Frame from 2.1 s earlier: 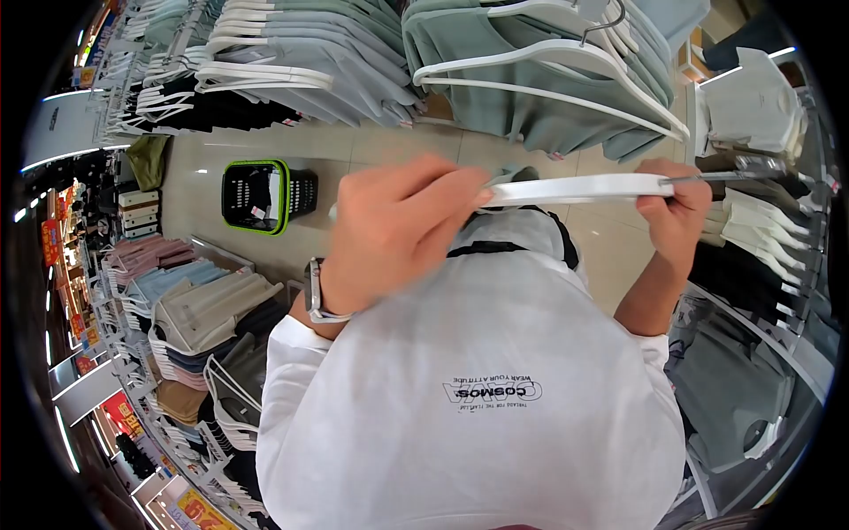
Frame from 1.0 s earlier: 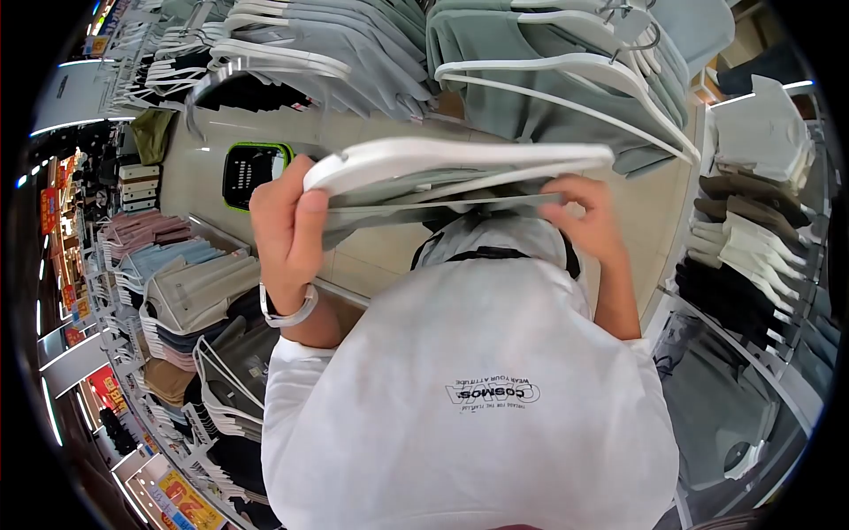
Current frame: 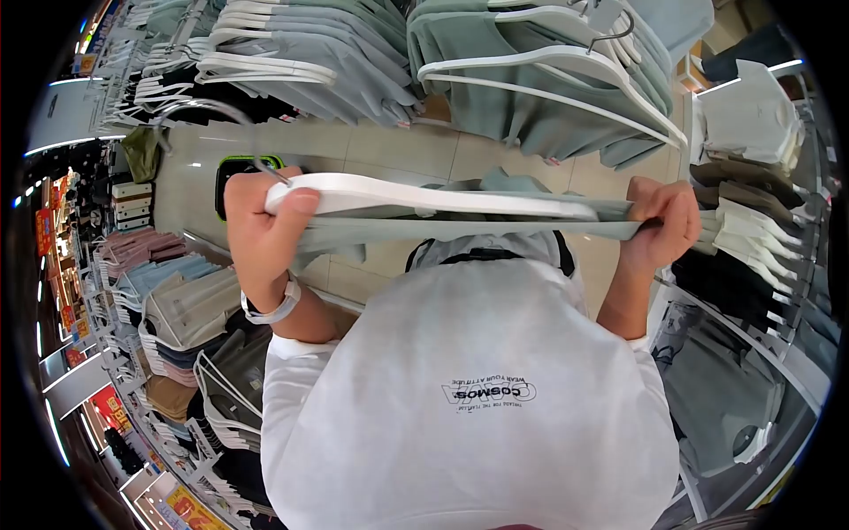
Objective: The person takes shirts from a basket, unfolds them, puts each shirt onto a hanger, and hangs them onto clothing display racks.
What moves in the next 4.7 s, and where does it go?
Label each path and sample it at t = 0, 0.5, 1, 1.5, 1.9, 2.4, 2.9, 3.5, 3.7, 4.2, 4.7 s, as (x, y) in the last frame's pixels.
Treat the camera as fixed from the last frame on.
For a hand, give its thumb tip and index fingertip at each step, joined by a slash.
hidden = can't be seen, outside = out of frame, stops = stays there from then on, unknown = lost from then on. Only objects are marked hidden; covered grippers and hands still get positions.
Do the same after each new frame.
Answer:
sage green shirt: (464, 223) (492, 214) (491, 193) (546, 193) (610, 199) (685, 260) (645, 163) (537, 118) (531, 120) (511, 124) (479, 123)
white hanger: (378, 193) (399, 196) (519, 152) (615, 160) (703, 224) (729, 246) (643, 89) (557, 47) (561, 46) (564, 56) (564, 56)
white hanger: (568, 64) (568, 64) (568, 64) (568, 64) (568, 64) (543, 74) (556, 104) (555, 81) stops
left hand: (317, 188)/(297, 211) (382, 213)/(342, 201) (394, 180)/(381, 148) (442, 181)/(431, 164) (459, 113)/(457, 98) (450, 48)/(422, 58) (456, 89)/(432, 105) (406, 54)/(403, 39) (403, 66)/(406, 52) (378, 95)/(375, 98) (338, 186)/(341, 186)
right hand: (681, 198)/(653, 195) (573, 220)/(569, 202) (613, 209)/(630, 209) (674, 209)/(692, 211) (723, 282)/(734, 294) (745, 317)/(748, 333) (694, 174)/(708, 183) (627, 124)/(628, 124) (635, 133)/(635, 128) (653, 168)/(656, 185) (414, 188)/(421, 195)

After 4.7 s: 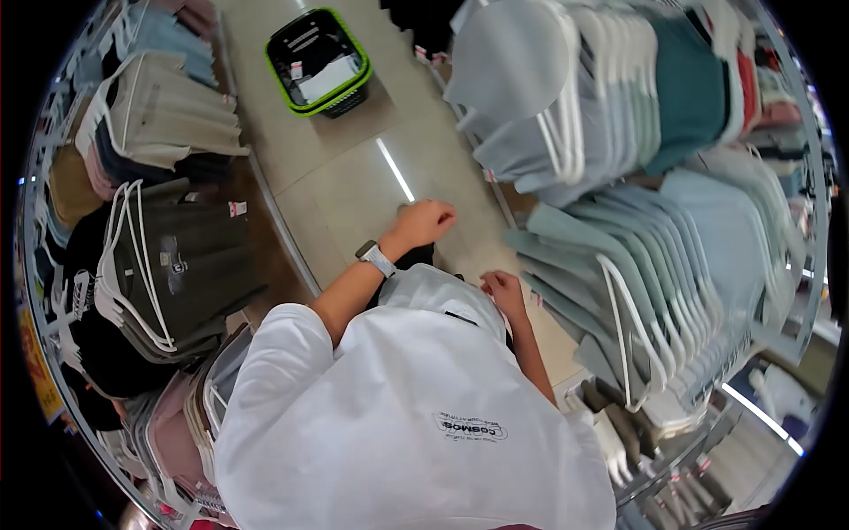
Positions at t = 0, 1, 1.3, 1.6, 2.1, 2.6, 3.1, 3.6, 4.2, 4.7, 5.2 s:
white shirt: (328, 78) (328, 78) (328, 78) (328, 78) (330, 85) (312, 68) (296, 47) (300, 6) outside outside outside
left hand: (452, 220)/(451, 218) (312, 53)/(316, 65) (299, 31)/(302, 41) (317, 63)/(317, 73) (328, 86)/(324, 91) (309, 63)/(319, 66) (284, 47)/(286, 48) (282, 19)/(289, 17) outside outside outside
right hand: (488, 274)/(483, 278) (287, 64)/(293, 75) (274, 39)/(280, 49) (311, 63)/(312, 71) (344, 73)/(346, 73) (311, 72)/(313, 72) (327, 23)/(316, 34) outside outside outside outside

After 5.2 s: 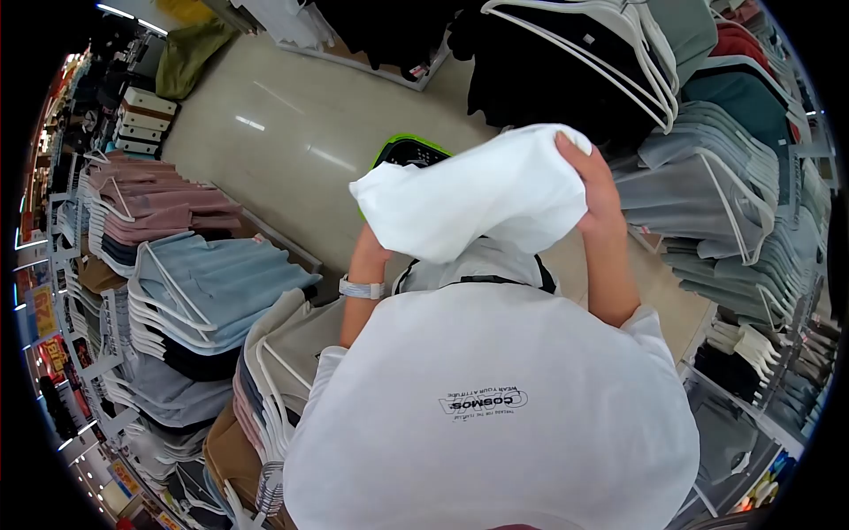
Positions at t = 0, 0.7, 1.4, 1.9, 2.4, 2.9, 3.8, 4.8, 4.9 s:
white shirt: (478, 196) (453, 129) (453, 157) (470, 146) (450, 160) (456, 175) (215, 95) (161, 57) (154, 55)
left hand: (391, 189)/(408, 173) (422, 179)/(404, 164) (378, 157)/(378, 148) (371, 179)/(376, 177) (350, 223)/(358, 196) (342, 170)/(350, 161) (190, 98)/(200, 88) (139, 82)/(142, 82) (130, 88)/(131, 88)
right hand: (559, 137)/(537, 133) (492, 60)/(474, 26) (574, 57)/(564, 13) (606, 121)/(591, 87) (576, 164)/(587, 137) (613, 197)/(613, 190) (243, 81)/(252, 82) (184, 16)/(191, 18) (182, 7)/(189, 9)

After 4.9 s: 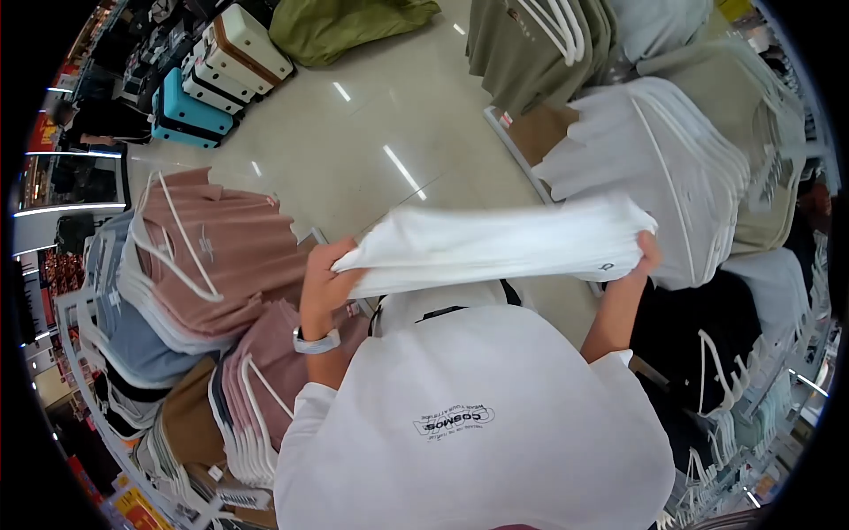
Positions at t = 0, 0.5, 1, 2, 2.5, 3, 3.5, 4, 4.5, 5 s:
white shirt: (494, 246) (393, 34) outside outside outside outside outside outside outside (724, 11)
left hand: (360, 261)/(361, 255) (326, 55)/(324, 58) outside outside outside outside outside outside outside (728, 13)/(727, 15)
right hand: (638, 226)/(611, 192) (488, 37)/(481, 11) outside outside outside outside outside outside outside outside

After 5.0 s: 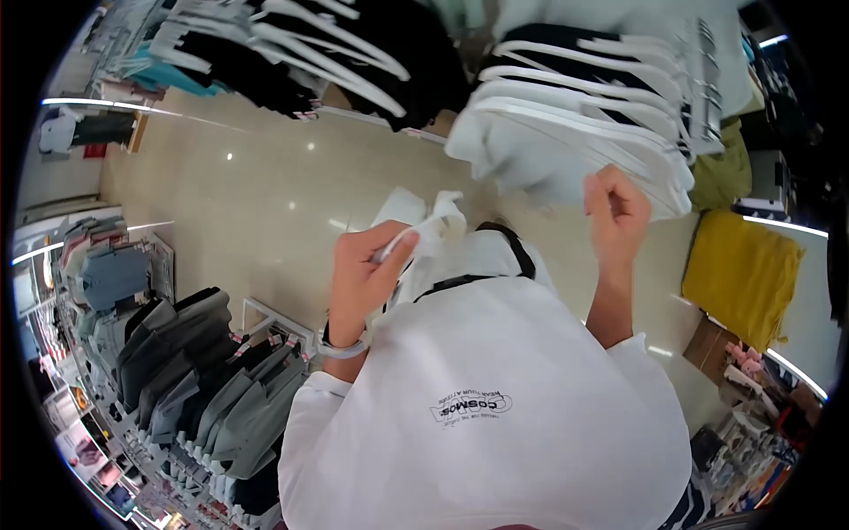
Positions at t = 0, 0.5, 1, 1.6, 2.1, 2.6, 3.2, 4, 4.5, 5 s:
white shirt: (424, 232) (342, 236) (407, 222) (664, 305) (722, 288) (759, 234) (763, 121) outside outside outside
left hand: (409, 232)/(407, 236) (319, 250)/(324, 252) (335, 198)/(334, 202) (608, 299)/(610, 289) (714, 273)/(714, 265) (734, 222)/(732, 218) (769, 130)/(759, 125) (718, 0)/outside outside outside
right hand: (587, 181)/(598, 200) (368, 212)/(361, 200) (547, 204)/(539, 195) (685, 353)/(689, 343) (743, 300)/(742, 294) (779, 242)/(776, 239) (768, 132)/(765, 125) (723, 0)/outside outside outside

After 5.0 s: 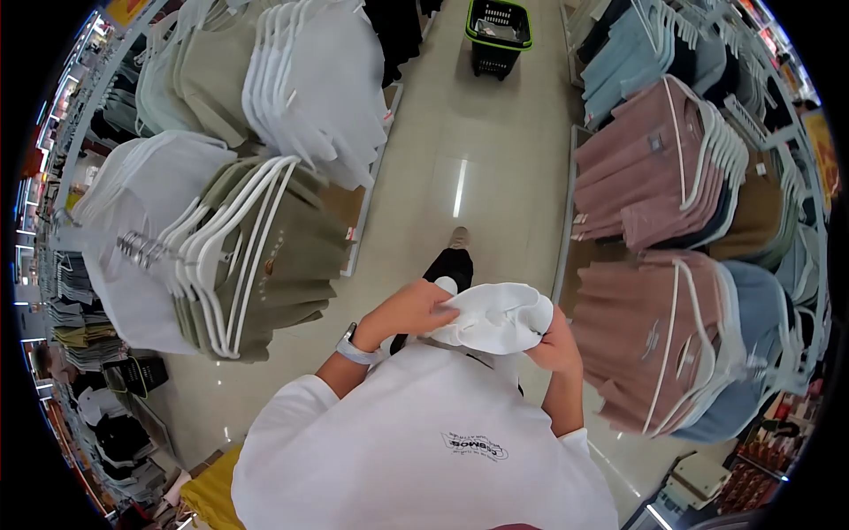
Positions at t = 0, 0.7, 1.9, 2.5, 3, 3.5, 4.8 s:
white shirt: (494, 317) (544, 60) outside outside outside outside outside
left hand: (451, 315)/(451, 308) (493, 50)/(499, 52) outside outside outside outside outside
right hand: (512, 339)/(508, 311) (590, 78)/(588, 73) outside outside outside outside outside

